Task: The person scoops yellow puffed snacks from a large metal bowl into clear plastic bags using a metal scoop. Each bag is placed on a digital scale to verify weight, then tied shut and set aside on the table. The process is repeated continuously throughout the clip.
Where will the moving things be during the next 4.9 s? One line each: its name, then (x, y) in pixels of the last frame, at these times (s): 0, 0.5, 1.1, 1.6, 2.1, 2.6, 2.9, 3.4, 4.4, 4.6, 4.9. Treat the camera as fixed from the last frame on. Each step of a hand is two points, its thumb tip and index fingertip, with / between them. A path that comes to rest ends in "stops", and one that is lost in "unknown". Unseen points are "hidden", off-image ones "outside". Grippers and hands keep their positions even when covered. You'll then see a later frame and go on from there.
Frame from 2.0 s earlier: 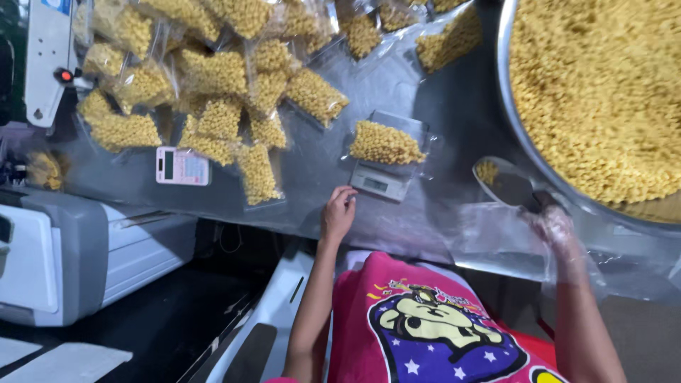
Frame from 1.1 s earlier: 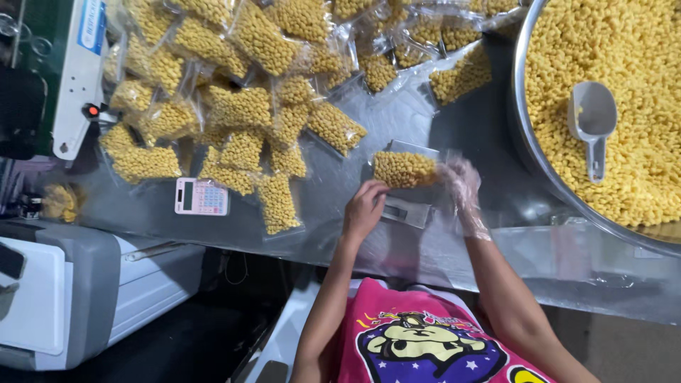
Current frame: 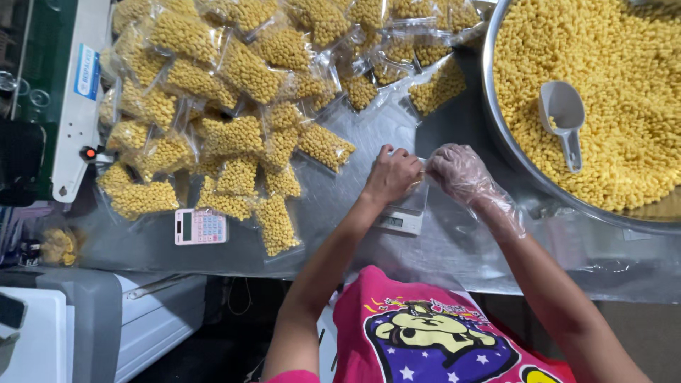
clear plastic snack bag: (415, 176) (411, 179) (409, 186) (307, 150) hidden hidden hidden hidden hidden hidden hidden
clear plastic snack bag: hidden hidden hidden hidden hidden (518, 247) (512, 245) (492, 233) (482, 200) (477, 183) (475, 174)
left hand: (417, 172)/(413, 171) (415, 179)/(407, 172) (411, 184)/(407, 185) (289, 115)/(292, 121) (436, 209)/(419, 204) (514, 239)/(490, 229) (478, 241)/(474, 238) (482, 233)/(475, 231) (462, 197)/(457, 181) (466, 175)/(465, 164) (502, 188)/(503, 179)
right hand: (429, 176)/(433, 171) (422, 176)/(425, 174) (414, 184)/(419, 177) (463, 204)/(472, 205) (511, 244)/(515, 241) (584, 274)/(584, 270) (534, 252)/(531, 247) (484, 232)/(477, 226) (481, 196)/(481, 173) (485, 200)/(473, 193) (469, 190)/(458, 182)

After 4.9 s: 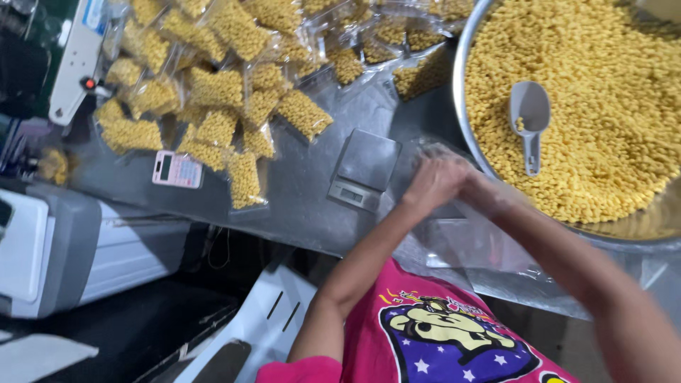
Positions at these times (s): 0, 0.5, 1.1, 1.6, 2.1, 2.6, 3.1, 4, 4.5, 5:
gray scoop: (530, 115) (530, 115) (642, 158) (555, 151) (663, 139) (667, 120) outside (640, 190) (615, 186) (613, 175)
clear plastic snack bag: (436, 165) (444, 197) (523, 83) (547, 98) (559, 111) (562, 109) (545, 91) (365, 116) (368, 155) (365, 155)
left hand: (458, 183)/(462, 174) (446, 229)/(478, 179) (520, 131)/(524, 57) (530, 136)/(551, 72) (551, 144)/(575, 89) (567, 149)/(594, 86) (544, 113)/(554, 78) (365, 95)/(385, 85) (403, 172)/(409, 157) (398, 234)/(401, 224)
right hand: (428, 180)/(420, 171) (448, 216)/(442, 204) (676, 173)/(674, 172) (562, 158)/(570, 152) outside outside outside (656, 209)/(665, 198) (635, 211)/(648, 204) (457, 224)/(460, 208)

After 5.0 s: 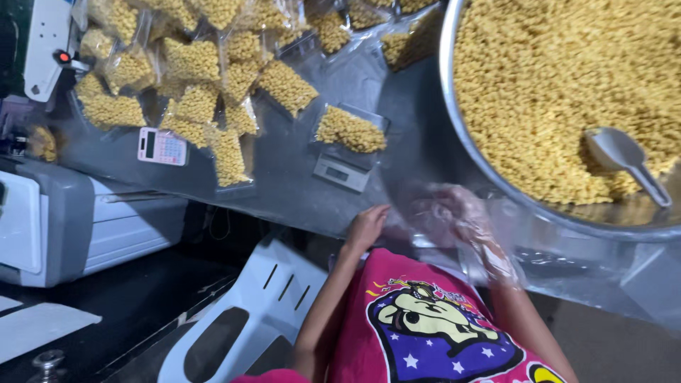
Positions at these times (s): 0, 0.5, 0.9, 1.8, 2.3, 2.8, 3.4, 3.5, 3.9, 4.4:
clear plastic snack bag: (350, 130) (350, 130) (354, 133) (362, 129) (369, 129) (366, 130) (368, 139) (366, 141) outside outside
left hand: (385, 213)/(389, 202) (313, 195)/(311, 186) (335, 148)/(332, 136) (361, 133)/(357, 119) (364, 124)/(360, 120) (347, 121)/(348, 118) (350, 132)/(350, 130) (340, 105)/(343, 106) outside (468, 248)/(452, 227)
right hand: (443, 204)/(446, 188) (472, 148)/(469, 142) (394, 133)/(389, 141) (364, 122)/(363, 119) (363, 126)/(366, 122) (354, 124)/(354, 118) (360, 137)/(365, 133) (399, 141)/(403, 138) (470, 213)/(475, 216) (504, 271)/(510, 272)

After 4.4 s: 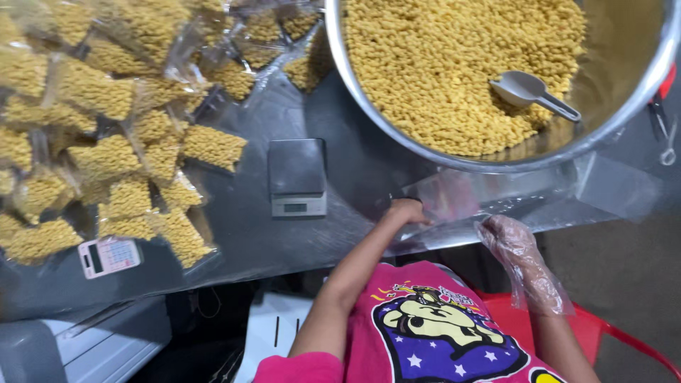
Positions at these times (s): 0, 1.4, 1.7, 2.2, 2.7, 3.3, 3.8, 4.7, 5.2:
gray scoop: (526, 91) (526, 91) (526, 91) (526, 91) (526, 91) (517, 95) (502, 98) (512, 42) (507, 17)
clear plastic snack bag: (438, 202) (422, 209) (393, 189) (381, 180) (367, 181) (391, 95) (419, 39) (424, 59) (429, 42)
left hand: (440, 221)/(419, 208) (418, 206)/(413, 204) (383, 187)/(378, 179) (371, 165)/(372, 169) (403, 234)/(415, 170) (396, 134)/(379, 69) (420, 73)/outside (425, 91)/(434, 18) (409, 80)/(430, 10)
right hand: (478, 229)/(484, 227) (414, 203)/(417, 196) (394, 184)/(396, 171) (382, 188)/(376, 186) (374, 193)/(363, 186) (541, 80)/(548, 66) (508, 87)/(502, 83) (566, 28)/(579, 4) (558, 19)/(565, 0)

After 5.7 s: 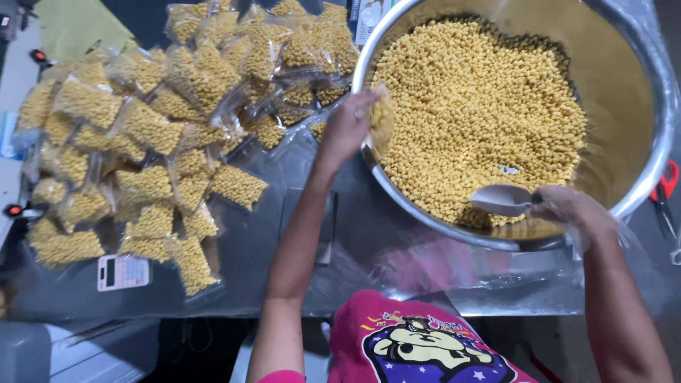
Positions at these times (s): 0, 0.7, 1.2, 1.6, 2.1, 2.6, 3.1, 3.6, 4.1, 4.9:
gray scoop: (504, 200) (538, 195) (511, 182) (509, 167) stops
clear plastic snack bag: (379, 119) (278, 209) (297, 213) (298, 213) (298, 213) (288, 213) (307, 205) (310, 204) (299, 205) (193, 144)
left hand: (361, 116)/(376, 92) (301, 196)/(305, 188) (342, 223)/(336, 198) (349, 284)/(342, 284) (290, 269)/(285, 261) (285, 217)/(279, 203) (307, 209)/(300, 194) (304, 193)/(303, 194) (285, 194)/(289, 193) (164, 125)/(173, 128)
right hand: (530, 213)/(534, 202) (559, 214)/(572, 202) (529, 211)/(536, 198) (481, 213)/(487, 206) (348, 206)/(341, 211) (294, 214)/(289, 210) (307, 200)/(306, 197) (306, 197)/(310, 192) (296, 194)/(296, 190) (363, 195)/(375, 194)

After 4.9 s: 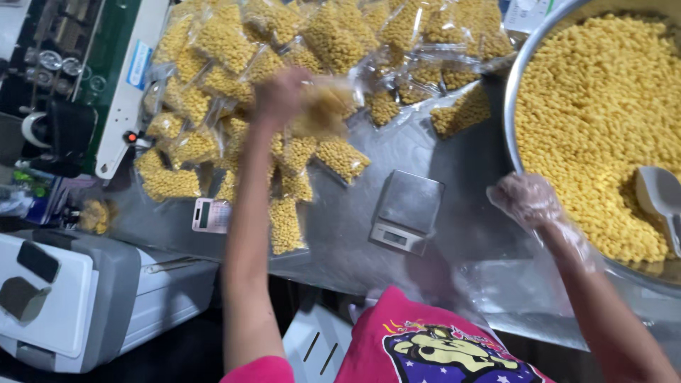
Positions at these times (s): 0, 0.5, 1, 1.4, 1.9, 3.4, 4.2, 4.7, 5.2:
gray scoop: (662, 197) (662, 197) (662, 197) (662, 197) (662, 197) (662, 197) (662, 197) (652, 204) (609, 217)
clear plastic snack bag: hidden hidden (544, 289) (545, 291) (544, 287) (455, 211) (513, 216) (631, 132) (596, 141)
left hand: (307, 80)/(311, 85) (465, 247)/(445, 239) (562, 259)/(527, 250) (550, 266)/(518, 261) (537, 273)/(523, 285) (474, 217)/(473, 216) (532, 264)/(594, 211) (625, 180)/(640, 92) (585, 174)/(610, 101)
right hand: (488, 195)/(501, 197) (553, 280)/(563, 281) (618, 346)/(623, 349) (597, 328)/(602, 328) (560, 308)/(562, 304) (448, 229)/(441, 217) (517, 224)/(497, 224) outside (648, 225)/(645, 220)

